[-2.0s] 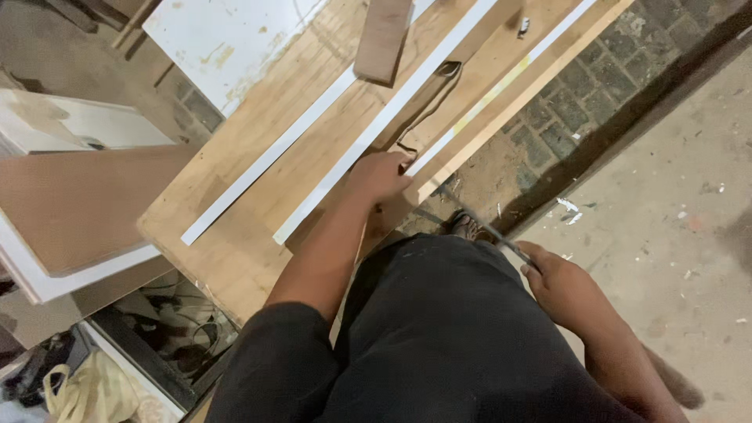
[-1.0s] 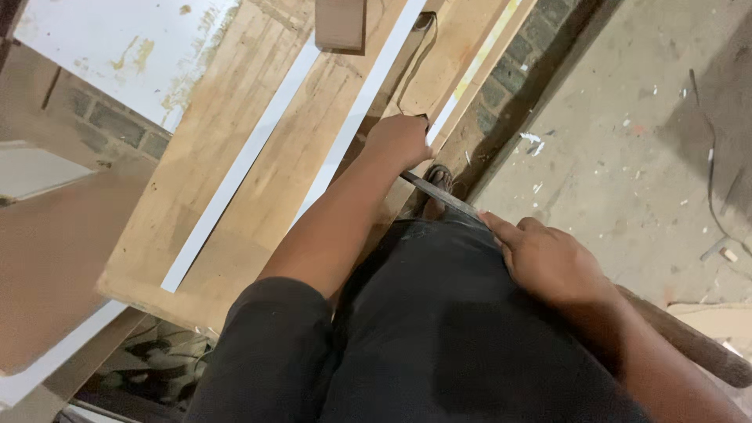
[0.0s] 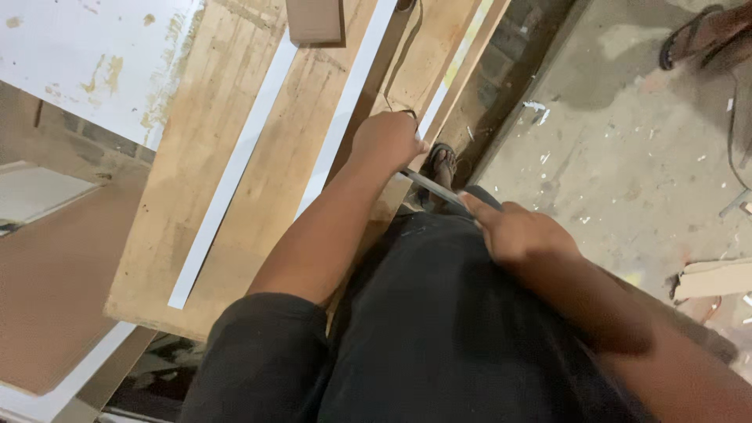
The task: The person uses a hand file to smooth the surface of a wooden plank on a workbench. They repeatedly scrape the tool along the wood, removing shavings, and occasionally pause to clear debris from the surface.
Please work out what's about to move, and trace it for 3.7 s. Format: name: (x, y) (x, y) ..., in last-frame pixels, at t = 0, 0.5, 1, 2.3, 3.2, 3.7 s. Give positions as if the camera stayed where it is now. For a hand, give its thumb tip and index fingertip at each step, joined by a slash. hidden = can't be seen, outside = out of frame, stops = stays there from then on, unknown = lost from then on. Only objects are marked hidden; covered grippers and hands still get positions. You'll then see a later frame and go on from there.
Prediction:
flat metal file with wooden handle: (442, 193) (423, 186) (413, 180) (402, 60) (394, 66) (408, 51)
long wooden plank with white edge banding: (456, 71) (451, 79) (447, 87) outside outside outside
left hand: (424, 151)/(407, 146) (422, 150)/(407, 141) (417, 150)/(406, 141) (408, 170)/(402, 179) (401, 172)/(389, 202) (428, 150)/(407, 119)
right hand: (479, 225)/(471, 204) (452, 213)/(437, 187) (440, 208)/(427, 182) (435, 112)/(437, 91) (424, 119)/(427, 84) (440, 97)/(428, 63)

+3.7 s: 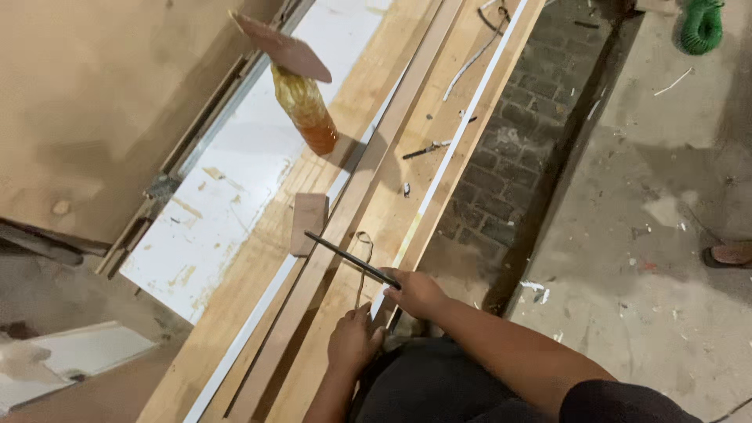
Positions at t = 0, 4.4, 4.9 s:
flat metal file with wooden handle: (364, 267) hidden (524, 240)
long wooden plank with white edge banding: (456, 147) hidden (484, 39)
left hand: (384, 335)/(370, 309) (423, 54)/(439, 68) outside

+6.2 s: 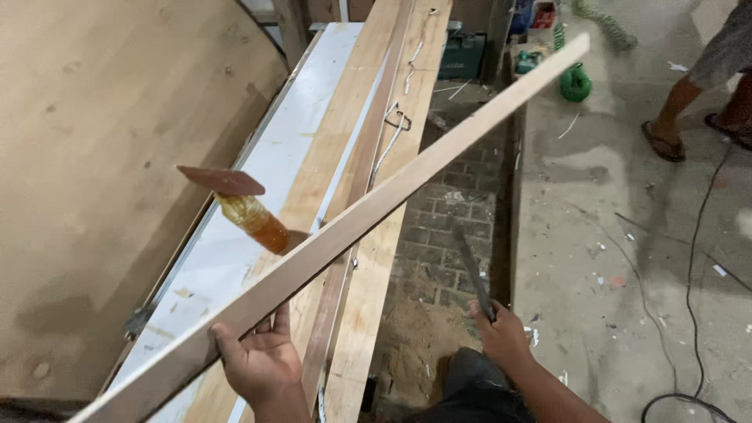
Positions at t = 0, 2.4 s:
flat metal file with wooden handle: (477, 282) (528, 184)
long wooden plank with white edge banding: (347, 229) (407, 166)
left hand: (215, 335)/(228, 304) (394, 294)/(391, 299)
right hand: (472, 310)/(474, 319) (538, 210)/(533, 217)

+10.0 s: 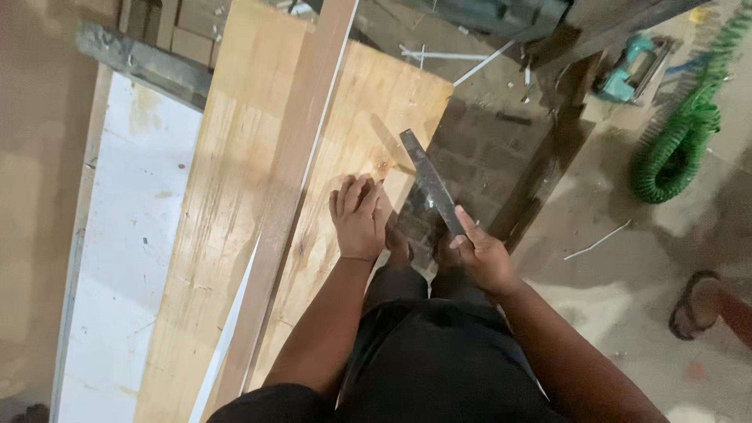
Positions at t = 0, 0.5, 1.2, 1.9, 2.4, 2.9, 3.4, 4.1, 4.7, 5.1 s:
flat metal file with wooden handle: (437, 194) (431, 184) (420, 180) (383, 184) (392, 201) (409, 206) (412, 198) (417, 215) (370, 223) (366, 260)
long wooden plank with white edge banding: (394, 194) (393, 195) (393, 197) (396, 182) (382, 206) (384, 211) (384, 211) (374, 244) (361, 266) (352, 296)
left hand: (380, 209)/(380, 190) (378, 207)/(376, 207) (380, 207)/(380, 206) (389, 229)/(345, 183) (384, 226)/(346, 197) (365, 227)/(321, 190) (360, 224)/(317, 188) (353, 276)/(353, 259) (343, 276)/(326, 254) (341, 281)/(308, 259)
right hand: (462, 246)/(460, 213) (455, 241)/(454, 210) (447, 239)/(447, 206) (417, 237)/(416, 202) (444, 253)/(431, 221) (456, 210)/(448, 203) (459, 201)/(442, 190) (433, 268)/(433, 235) (392, 276)/(390, 241) (388, 312)/(391, 277)

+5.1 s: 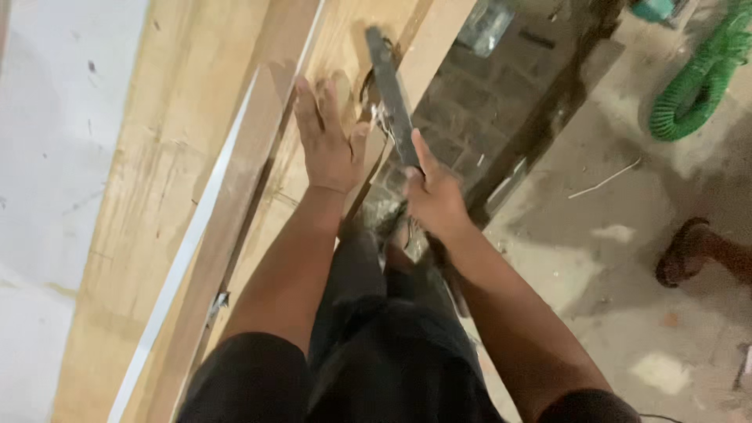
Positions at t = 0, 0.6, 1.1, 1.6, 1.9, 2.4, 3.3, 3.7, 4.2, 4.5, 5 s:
flat metal file with wooden handle: (395, 108) (373, 115) (347, 158) (370, 203) (309, 209) (326, 265) (314, 312) (265, 316) (264, 325) (283, 352) (249, 371)
long wooden plank with white edge banding: (376, 147) (351, 187) (338, 213) (330, 218) (330, 218) (297, 266) (256, 341) (269, 341) (258, 363) (252, 369) (233, 401)
left hand: (363, 127)/(323, 85) (314, 230)/(305, 200) (302, 271)/(304, 255) (297, 272)/(287, 248) (291, 274)/(276, 247) (296, 285)/(260, 242) (235, 382)/(225, 354) (232, 400)/(233, 384) (230, 404)/(229, 388) (229, 405)/(229, 389) (227, 406)/(203, 394)
right hand: (416, 178)/(423, 135) (395, 183)/(397, 142) (376, 216)/(375, 179) (378, 265)/(389, 230) (347, 271)/(352, 237) (336, 327)/(343, 294) (323, 365)/(334, 333) (288, 370)/(292, 337) (281, 379)/(289, 346) (298, 403)/(309, 368) (273, 417)/(275, 389)

